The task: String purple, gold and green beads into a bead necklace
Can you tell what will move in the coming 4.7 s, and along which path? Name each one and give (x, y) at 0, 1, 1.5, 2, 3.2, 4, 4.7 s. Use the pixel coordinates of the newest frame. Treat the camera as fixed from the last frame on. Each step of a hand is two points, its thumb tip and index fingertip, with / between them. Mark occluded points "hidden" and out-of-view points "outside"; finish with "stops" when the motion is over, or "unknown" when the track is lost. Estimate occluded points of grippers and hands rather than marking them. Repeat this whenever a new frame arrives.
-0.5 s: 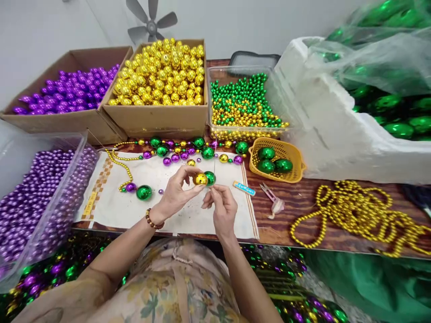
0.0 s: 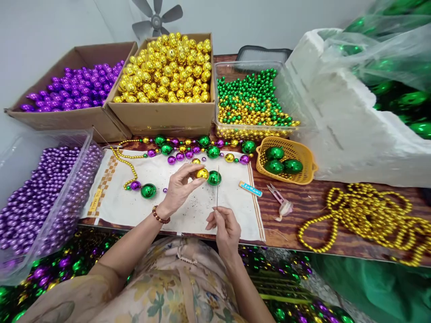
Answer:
long beading needle: (218, 190) (203, 195) (204, 194) (202, 195) (199, 193) stops
large gold bead: (203, 174) (198, 165) (201, 172) (199, 173) (195, 172) (194, 166) (193, 170)
left hand: (205, 180)/(205, 167) (196, 162)/(199, 157) (200, 173)/(201, 163) (199, 175)/(197, 165) (199, 174)/(192, 165) (194, 167)/(197, 155) (196, 170)/(195, 161)
right hand: (215, 211)/(212, 210) (206, 215)/(202, 215) (206, 210)/(201, 210) (202, 212)/(197, 211) (199, 209)/(195, 208) (199, 211)/(194, 209) (200, 207)/(196, 206)

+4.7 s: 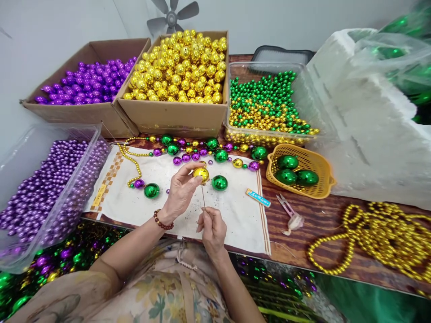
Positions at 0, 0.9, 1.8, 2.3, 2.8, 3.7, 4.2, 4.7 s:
long beading needle: (203, 196) (223, 198) (222, 196) (224, 195) (249, 186) (226, 198) (208, 202) (208, 201)
large gold bead: (201, 175) hidden (211, 168) stops
large gold bead: hidden hidden hidden (220, 131) (222, 190) (215, 182) (206, 171) (208, 172)
left hand: (203, 175)/(203, 166) (212, 172)/(215, 170) (203, 76)/(198, 71) (224, 131)/(230, 122) (226, 198)/(235, 186) (215, 187)/(217, 174) (205, 170)/(207, 162) (205, 171)/(208, 163)
right hand: (204, 213)/(199, 212) (222, 216)/(218, 216) (223, 214)/(217, 214) (227, 213)/(221, 214) (240, 202)/(235, 199) (221, 222)/(217, 220) (210, 228)/(206, 227) (209, 227)/(204, 225)

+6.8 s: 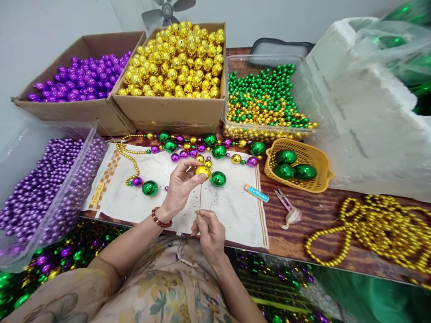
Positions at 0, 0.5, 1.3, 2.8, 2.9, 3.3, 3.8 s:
long beading needle: (201, 197) (203, 197) (206, 197) (212, 186) (213, 185) (221, 183) (226, 188)
large gold bead: (203, 172) (202, 170) (206, 175) (212, 189) (214, 193) (219, 196) (224, 202)
left hand: (206, 175)/(200, 166) (205, 170)/(200, 163) (206, 177)/(207, 165) (215, 192)/(216, 184) (217, 197)/(218, 188) (184, 157)/(187, 154) (198, 163)/(203, 159)
right hand: (199, 217)/(195, 216) (201, 219)/(198, 217) (204, 216)/(200, 215) (211, 204)/(211, 204) (214, 204)/(214, 205) (218, 208)/(219, 209) (220, 213)/(222, 214)

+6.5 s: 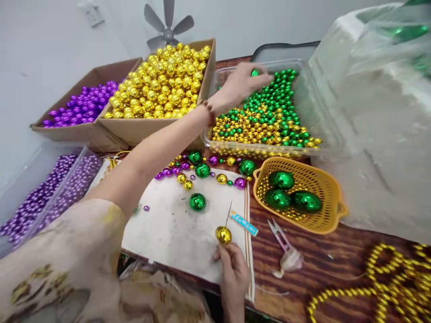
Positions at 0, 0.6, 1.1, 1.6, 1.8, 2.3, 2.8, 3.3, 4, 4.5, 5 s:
long beading needle: (228, 216) (215, 208) (202, 217) (179, 214) (173, 214) (167, 215) (170, 216) (177, 208) (174, 209) stops
large gold bead: (224, 235) (215, 228) (200, 239) (178, 233) (175, 234) (169, 236) (172, 236) (176, 228) (174, 231) (173, 234) (173, 235)
large purple bead: (159, 175) (159, 175) (159, 175) (159, 175) (159, 175) (159, 175) (159, 175) (159, 175) (156, 184) (156, 188) (157, 191)
small green bead: hidden hidden hidden hidden (160, 187) (155, 192) (157, 193) (176, 217) (174, 220) (172, 223) (173, 224)
handful of small green beads: hidden (170, 192) (159, 187) (138, 203) stops
right hand: (221, 245)/(218, 250) (208, 241)/(212, 240) (194, 252)/(199, 252) (176, 247)/(178, 249) (173, 250)/(174, 250) (168, 254)/(169, 255) (170, 253)/(172, 254) (173, 240)/(176, 242) (173, 245)/(174, 247) (172, 247)/(173, 249) (172, 248)/(173, 250)

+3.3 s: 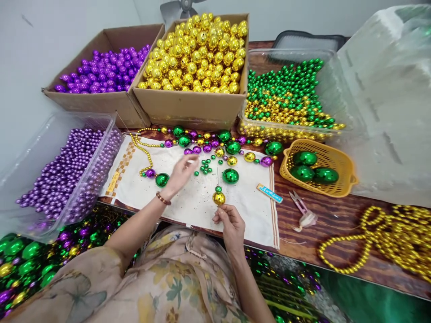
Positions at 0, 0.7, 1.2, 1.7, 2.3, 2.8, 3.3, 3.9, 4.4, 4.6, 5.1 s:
large purple bead: (188, 152) (199, 159) (205, 161) (211, 163) (208, 159) (207, 160) (212, 162) (221, 174) (215, 168) stops
left hand: (202, 165)/(202, 160) (203, 161)/(203, 152) (207, 162)/(210, 153) (215, 170)/(217, 155) (211, 165)/(213, 151) (207, 159)/(211, 150) (212, 160)/(215, 152) (223, 179)/(225, 162) (218, 171)/(218, 158) (221, 176)/(220, 162) (223, 176)/(218, 163)

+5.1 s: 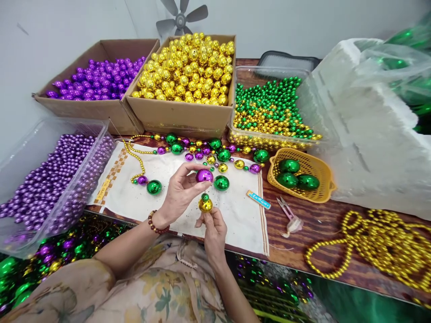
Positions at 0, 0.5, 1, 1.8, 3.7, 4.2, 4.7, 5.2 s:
long beading needle: (205, 192) (207, 193) (206, 188) (210, 192) hidden (257, 215) (263, 218) (241, 204)
large gold bead: (205, 205) (206, 202) (205, 198) (207, 201) hidden (170, 200) (170, 200) hidden
large purple bead: (205, 177) (208, 181) (209, 176) (212, 181) (187, 193) (187, 193) (187, 193) hidden
small green bead: (205, 196) (206, 193) (206, 189) (209, 192) hidden (180, 194) (180, 194) hidden
small gold bead: hidden hidden hidden hidden hidden hidden (290, 103) (241, 169)
left hand: (211, 184)/(206, 171) (215, 186)/(209, 173) (210, 171)/(212, 171) (214, 176)/(215, 175) (185, 196)/(192, 189) (270, 116)/(267, 120) (286, 109)/(287, 112) (243, 166)/(246, 164)

